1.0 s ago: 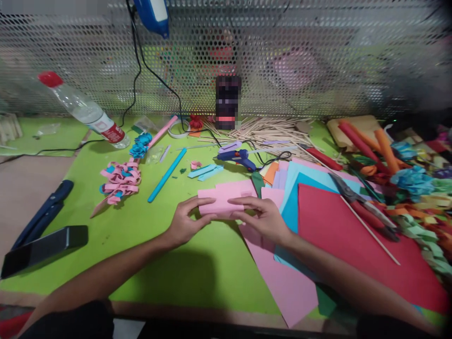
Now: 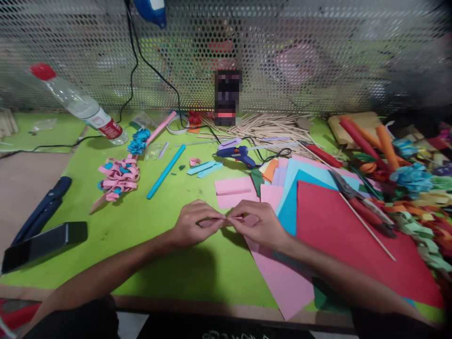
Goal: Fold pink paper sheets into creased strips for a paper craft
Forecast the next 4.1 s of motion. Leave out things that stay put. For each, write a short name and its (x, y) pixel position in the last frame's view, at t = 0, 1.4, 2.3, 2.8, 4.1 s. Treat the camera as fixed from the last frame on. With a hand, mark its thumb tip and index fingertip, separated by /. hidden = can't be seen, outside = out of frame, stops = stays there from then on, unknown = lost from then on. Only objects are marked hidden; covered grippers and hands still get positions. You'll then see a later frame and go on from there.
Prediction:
small pink paper sheet: (226, 220) (222, 211) (226, 224) (224, 230) (223, 218)
left hand: (225, 222)/(226, 219) (213, 209)/(211, 209) (209, 211)/(212, 211) (218, 226)/(220, 225) (213, 214)/(215, 202)
right hand: (231, 219)/(229, 222) (244, 197)/(242, 197) (237, 223)/(235, 225) (228, 222)/(229, 227) (227, 220)/(240, 222)

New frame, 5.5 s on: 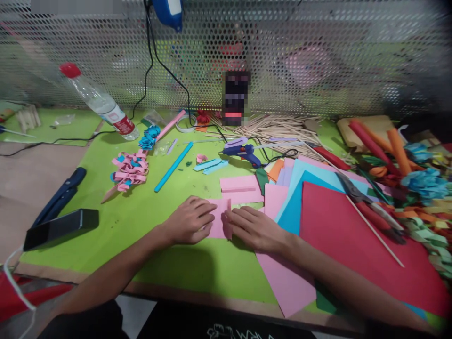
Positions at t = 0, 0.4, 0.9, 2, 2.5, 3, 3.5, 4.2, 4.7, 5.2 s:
left hand: (210, 224)/(215, 220) (215, 231)/(220, 221) (215, 234)/(221, 221) (216, 231)/(223, 216) (223, 242)/(223, 213) (223, 243)/(221, 217) (223, 244)/(220, 218) (214, 230)/(222, 214) (215, 231)/(222, 216) (219, 241)/(222, 214)
right hand: (234, 230)/(228, 228) (239, 229)/(228, 224) (235, 232)/(223, 224) (230, 240)/(222, 228) (232, 252)/(224, 236) (227, 236)/(221, 219) (227, 236)/(223, 220) (231, 249)/(224, 236) stops

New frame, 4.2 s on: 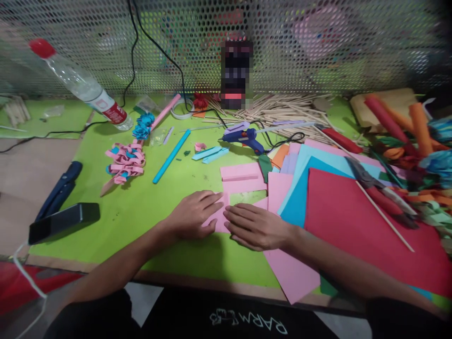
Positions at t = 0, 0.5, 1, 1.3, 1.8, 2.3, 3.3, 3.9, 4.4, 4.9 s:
left hand: (216, 219)/(223, 204) (217, 221)/(223, 205) (221, 230)/(224, 203) (217, 225)/(223, 205) (224, 229)/(223, 207) (224, 229)/(223, 207) (223, 229)/(223, 207) (213, 215)/(212, 196) (216, 213)/(224, 209) (220, 219)/(225, 208)
right hand: (233, 238)/(226, 225) (233, 239)/(225, 227) (233, 239)/(224, 225) (234, 239)/(225, 226) (234, 234)/(226, 222) (228, 220)/(226, 203) (230, 248)/(227, 238) (231, 224)/(226, 214) stops

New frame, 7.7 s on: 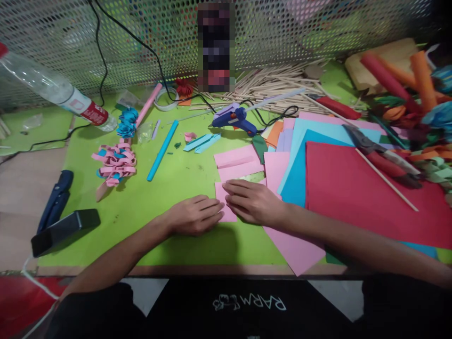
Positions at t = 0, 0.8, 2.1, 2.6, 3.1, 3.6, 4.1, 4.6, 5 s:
left hand: (216, 221)/(223, 215) (215, 223)/(222, 215) (215, 209)/(220, 197) (215, 207)/(219, 191) (216, 232)/(219, 218) (221, 212)/(223, 199) (220, 211)/(226, 197) (225, 219)/(225, 197) (225, 219)/(225, 198)
right hand: (231, 206)/(226, 202) (231, 209)/(227, 203) (226, 210)/(225, 202) (226, 210)/(225, 202) (227, 210)/(225, 202) (229, 210)/(223, 203) (236, 208)/(235, 205) (237, 217)/(233, 209) (238, 213)/(228, 209)

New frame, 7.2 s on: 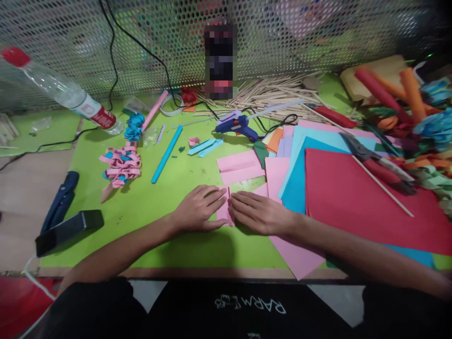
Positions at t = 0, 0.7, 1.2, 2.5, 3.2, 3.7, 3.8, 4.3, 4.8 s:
right hand: (238, 216)/(232, 210) (242, 219)/(238, 216) (239, 224)/(233, 219) (239, 217)/(225, 211) (236, 220)/(225, 213) (238, 220)/(226, 212) (238, 223)/(228, 214) (238, 230)/(231, 219) (239, 232)/(230, 221)

